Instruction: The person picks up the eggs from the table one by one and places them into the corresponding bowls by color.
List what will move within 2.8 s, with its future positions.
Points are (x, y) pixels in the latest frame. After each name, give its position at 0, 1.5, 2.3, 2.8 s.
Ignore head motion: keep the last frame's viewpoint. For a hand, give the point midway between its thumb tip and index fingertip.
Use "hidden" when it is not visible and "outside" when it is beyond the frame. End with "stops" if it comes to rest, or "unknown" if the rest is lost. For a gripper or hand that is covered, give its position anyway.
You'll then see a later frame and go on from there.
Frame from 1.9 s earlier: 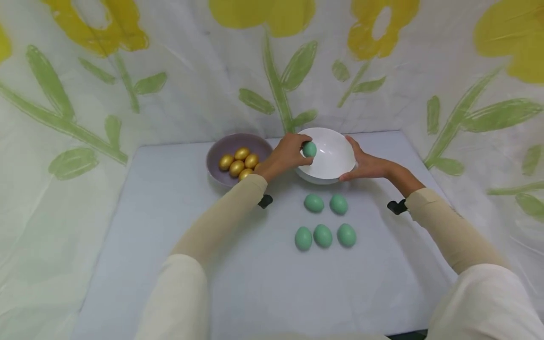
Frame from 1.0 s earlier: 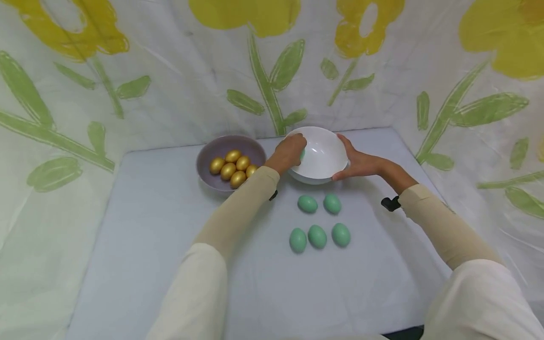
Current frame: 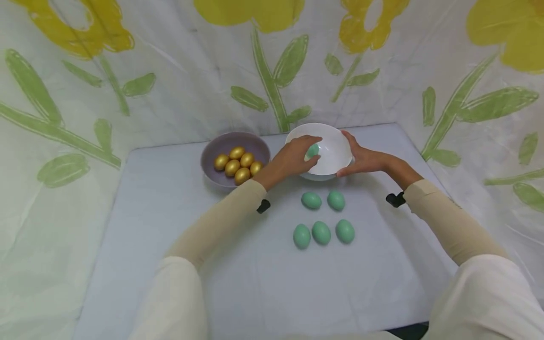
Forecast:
mint green egg: (302, 236) (302, 236) (304, 192) (310, 141)
left hand: (318, 149) (302, 237) (305, 193) (312, 142)

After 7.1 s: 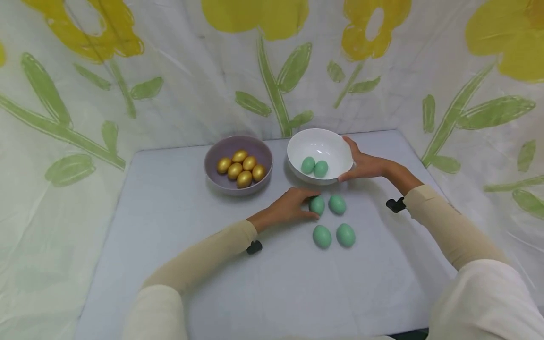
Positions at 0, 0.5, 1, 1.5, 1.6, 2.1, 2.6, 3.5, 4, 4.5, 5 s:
mint green egg: (317, 205) (319, 205) (322, 201) (307, 153) (303, 148) (301, 154) (305, 163) stops
left hand: (316, 206) (320, 209) (324, 203) (309, 156) (304, 150) (298, 154) (301, 162) (317, 153) (336, 156) (328, 219) (321, 232)

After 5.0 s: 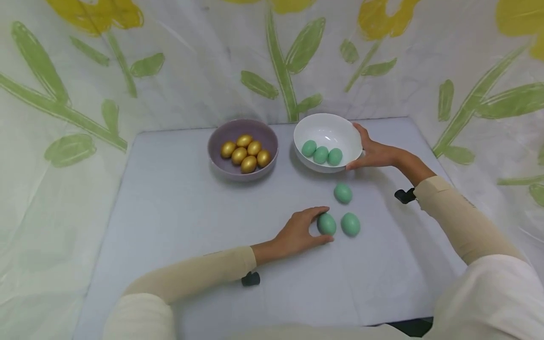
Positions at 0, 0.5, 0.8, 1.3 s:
mint green egg: (326, 225) (326, 224) (334, 191) (325, 134)
left hand: (328, 223) (330, 222) (336, 192) (327, 135)

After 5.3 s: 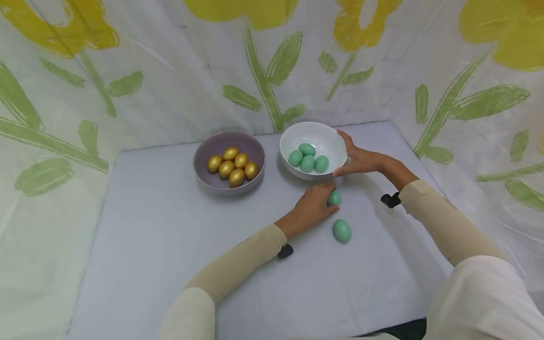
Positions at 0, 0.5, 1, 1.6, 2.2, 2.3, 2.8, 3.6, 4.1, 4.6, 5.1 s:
mint green egg: (334, 198) (335, 200) (336, 166) (307, 131) (302, 141) (302, 143) (302, 148) stops
left hand: (334, 199) (336, 203) (337, 169) (308, 132) (300, 142) (300, 145) (301, 147) (314, 136) (352, 199) (343, 230) (345, 232)

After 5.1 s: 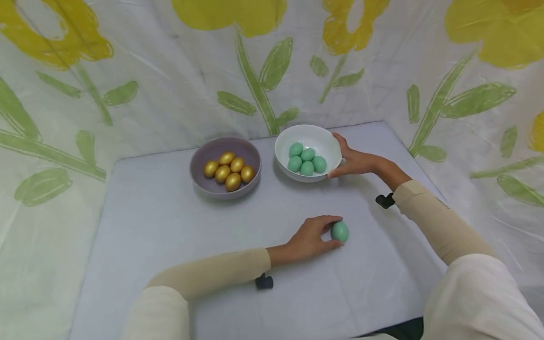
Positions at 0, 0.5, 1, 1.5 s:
mint green egg: (340, 231) (347, 221) (308, 152) (290, 155)
left hand: (340, 232) (345, 221) (308, 155) (285, 155)

